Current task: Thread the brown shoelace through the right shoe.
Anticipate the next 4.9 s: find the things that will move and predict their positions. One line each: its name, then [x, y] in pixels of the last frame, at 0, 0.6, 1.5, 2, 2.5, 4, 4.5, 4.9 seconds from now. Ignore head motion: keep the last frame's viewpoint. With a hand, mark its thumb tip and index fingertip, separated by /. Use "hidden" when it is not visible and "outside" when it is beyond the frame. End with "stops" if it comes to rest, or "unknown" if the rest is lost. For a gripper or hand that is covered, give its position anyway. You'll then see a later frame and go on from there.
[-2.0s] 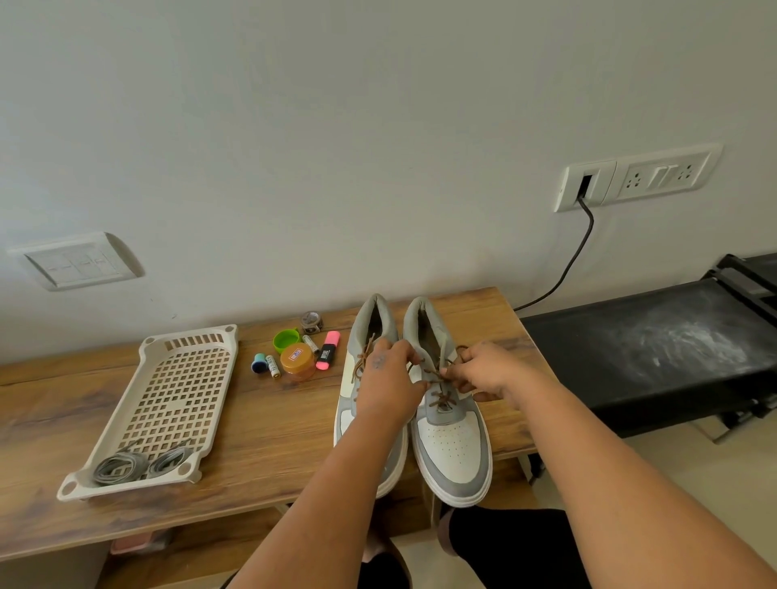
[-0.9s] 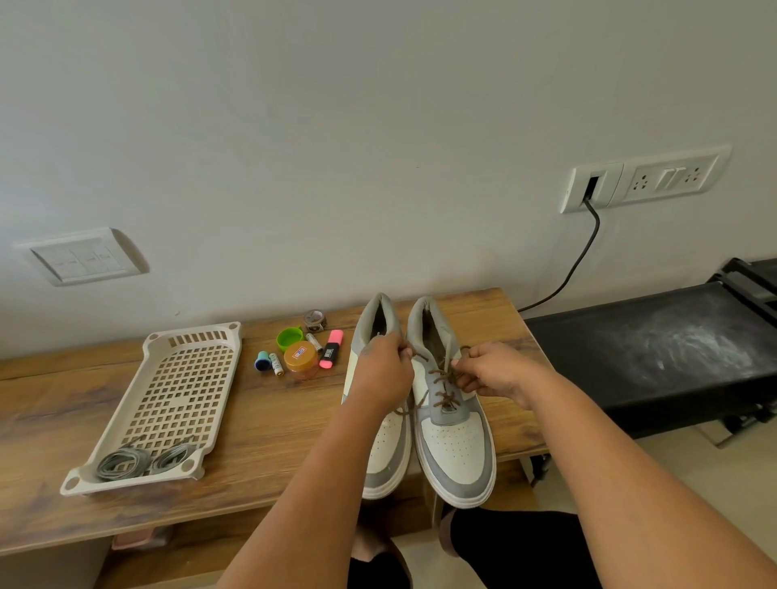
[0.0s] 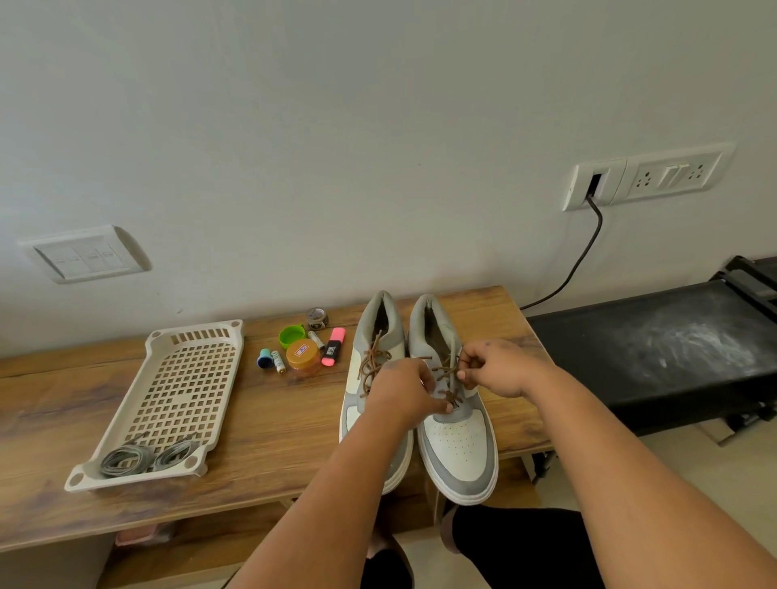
left hand: [453, 404]/[434, 389] [445, 383]/[441, 378] [448, 393]/[442, 396] [449, 390]/[447, 398] [449, 379]/[439, 404] [458, 422]/[429, 396] stops
right hand: [459, 373]/[458, 374] [463, 387]/[461, 373] [461, 386]/[454, 374] [459, 388]/[453, 376] [464, 389]/[456, 376] [460, 387]/[456, 393] [456, 403]/[455, 393] [463, 378]/[462, 385]

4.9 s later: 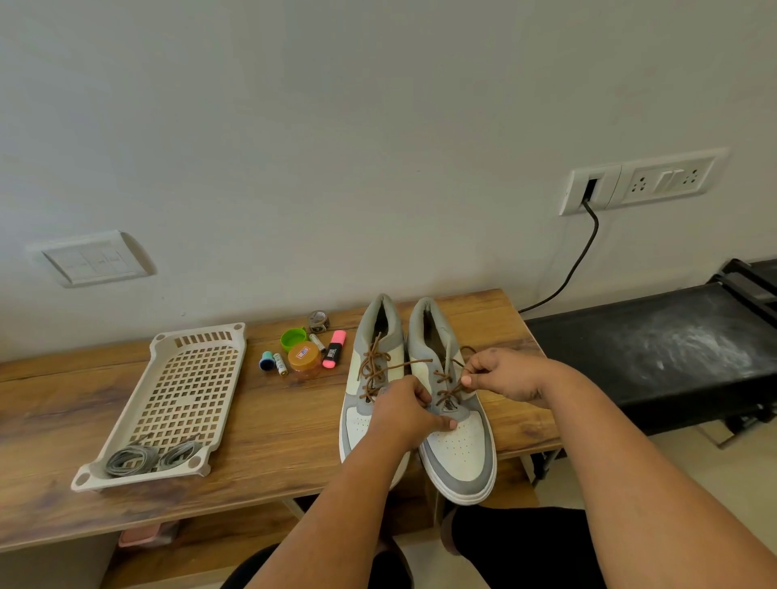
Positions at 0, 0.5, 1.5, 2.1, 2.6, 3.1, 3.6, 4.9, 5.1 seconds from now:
left hand: [457, 424]/[428, 399] [426, 371]/[427, 358] [444, 407]/[433, 387] [449, 426]/[427, 390] [445, 403]/[430, 392] [429, 405]/[441, 404] [440, 420]/[437, 405] [439, 386]/[434, 381] [447, 380]/[443, 380]
right hand: [461, 380]/[461, 386] [450, 389]/[451, 378] [452, 380]/[452, 375] [451, 388]/[452, 379] [458, 385]/[455, 375] [467, 402]/[465, 391] [470, 404]/[456, 391] [465, 385]/[463, 376] [464, 390]/[465, 379]

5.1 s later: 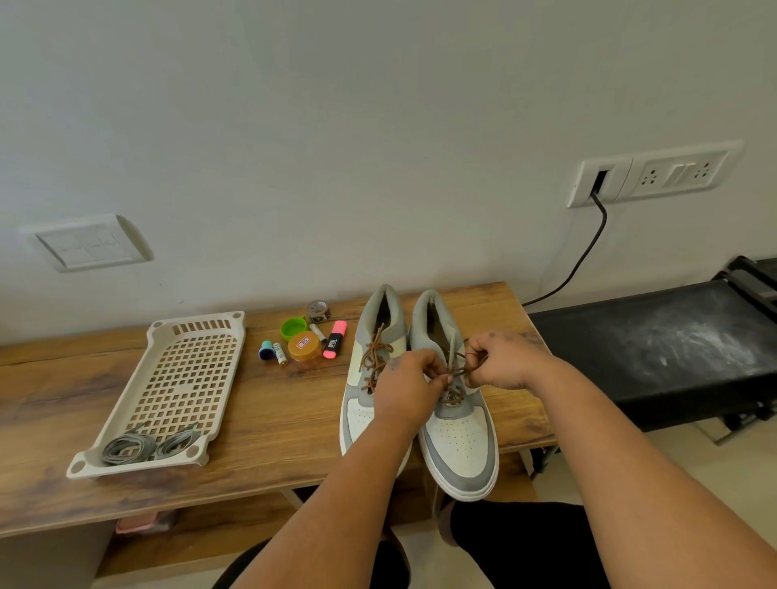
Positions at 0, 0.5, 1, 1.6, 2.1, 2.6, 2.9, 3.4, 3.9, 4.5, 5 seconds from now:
brown shoelace: [453, 383] [452, 382] [451, 382] [453, 383] [448, 384] [448, 382] [455, 378] [461, 372] [462, 373] [476, 363] [476, 351]
white and grey sneaker: [455, 403] [455, 403] [455, 403] [455, 403] [455, 403] [455, 403] [459, 402] [466, 395] stops
left hand: [451, 373]/[447, 373] [450, 371]/[435, 362] [443, 373]/[444, 371] [426, 348]/[417, 354] [409, 321]/[422, 334] [383, 323]/[391, 336] [374, 326]/[386, 334] [448, 350]/[436, 343] [436, 331]/[432, 359] [452, 217]/[459, 245] [472, 226]/[441, 196]
right hand: [468, 383]/[470, 372] [468, 382]/[468, 370] [472, 382]/[469, 371] [463, 359]/[465, 343] [460, 370]/[463, 362] [473, 339]/[468, 347] [481, 332]/[474, 341] [462, 339]/[473, 347] [481, 319]/[483, 340] [486, 229]/[483, 223] [523, 174]/[530, 167]

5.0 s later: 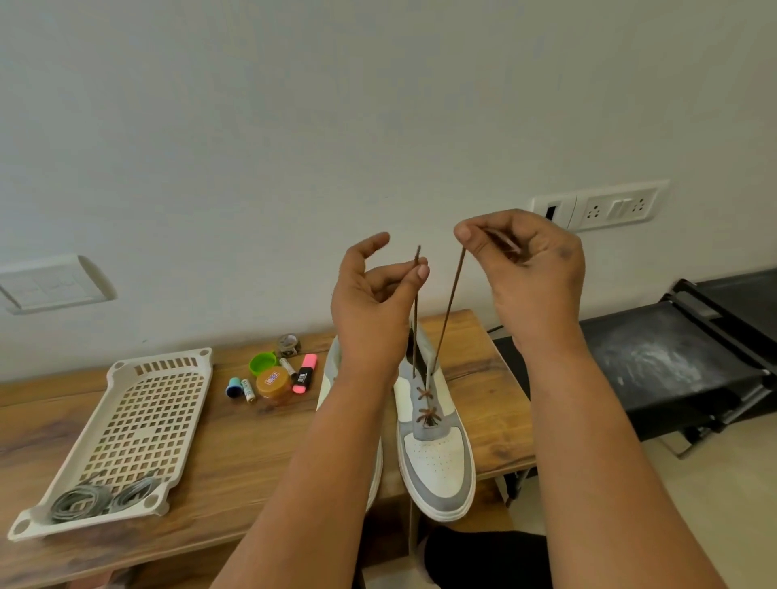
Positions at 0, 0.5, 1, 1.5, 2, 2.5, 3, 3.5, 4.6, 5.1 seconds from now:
brown shoelace: [429, 386] [427, 403] [428, 405] [429, 404] [428, 405] [429, 406] [428, 407] [428, 408] [431, 410] [418, 416]
white and grey sneaker: [433, 426] [433, 426] [433, 426] [433, 424] [434, 427] [434, 428] [434, 427] [435, 429] [440, 435] [424, 440]
left hand: [422, 268]/[394, 240] [379, 296]/[386, 300] [417, 388]/[409, 379] [423, 387]/[422, 398] [423, 389]/[421, 399] [425, 383]/[411, 400] [411, 385]/[413, 400] [417, 414]/[421, 411] [426, 412]/[424, 407] [412, 406]/[399, 430]
right hand: [461, 224]/[467, 218] [476, 250]/[471, 275] [454, 374]/[447, 356] [436, 372]/[420, 356] [432, 370]/[421, 358] [434, 372]/[422, 359] [432, 371]/[421, 357] [443, 374]/[422, 360] [432, 374]/[416, 365] [423, 350]/[415, 370]

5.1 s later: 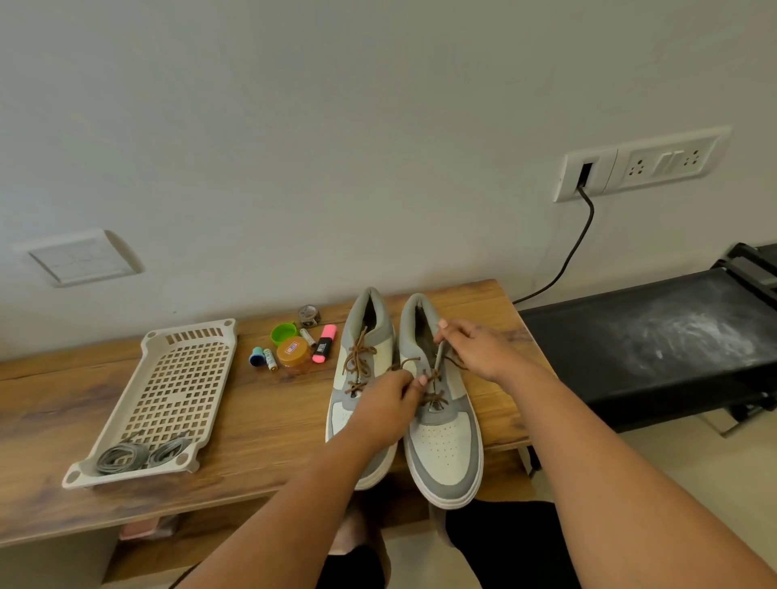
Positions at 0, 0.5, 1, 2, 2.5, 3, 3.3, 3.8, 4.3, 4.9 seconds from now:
left hand: [429, 376]/[415, 399] [433, 394]/[426, 403] [434, 382]/[427, 402] [428, 388]/[423, 393] [438, 385]/[428, 393] [437, 386]/[430, 393] [431, 374]/[431, 385] [425, 392]/[422, 390] [457, 406]/[436, 397] [455, 408]/[430, 398]
right hand: [441, 319]/[433, 340] [431, 331]/[431, 338] [429, 339]/[434, 342] [434, 336]/[436, 338] [434, 337]/[435, 338] [434, 336]/[435, 337] [433, 337]/[434, 336] [450, 402]/[450, 389] [447, 398]/[447, 391] [449, 395]/[451, 386]

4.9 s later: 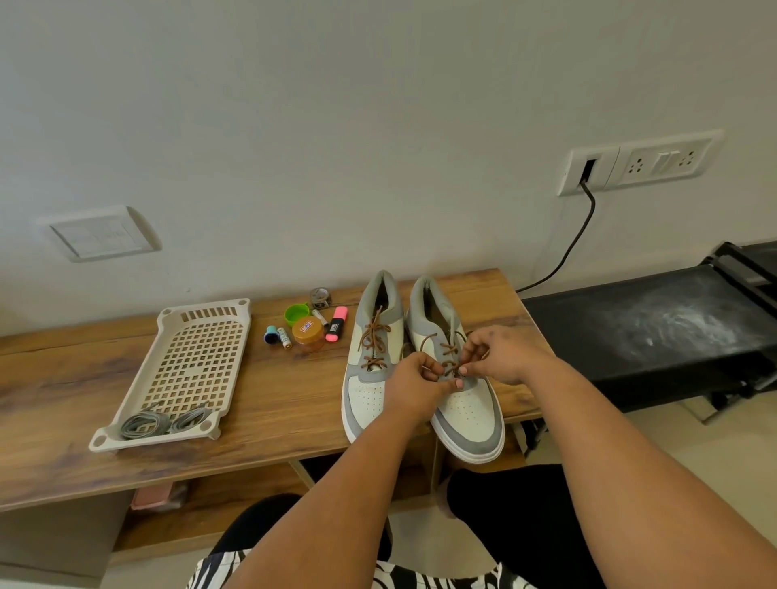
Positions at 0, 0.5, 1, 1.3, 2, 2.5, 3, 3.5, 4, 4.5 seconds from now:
left hand: [465, 382]/[441, 373] [450, 365]/[448, 369] [454, 360]/[442, 358] [438, 355]/[434, 360] [435, 343]/[435, 349] [443, 346]/[440, 347] [441, 351]/[436, 351] [433, 336]/[420, 328] [416, 302]/[423, 309] [390, 307]/[406, 315]
right hand: [460, 370]/[462, 362] [464, 407]/[473, 365] [460, 411]/[467, 366] [459, 411]/[466, 366] [475, 361]/[465, 352] [454, 361]/[449, 345] [466, 353]/[457, 345] [461, 348]/[459, 331] [452, 348]/[456, 339] [450, 336]/[453, 343]

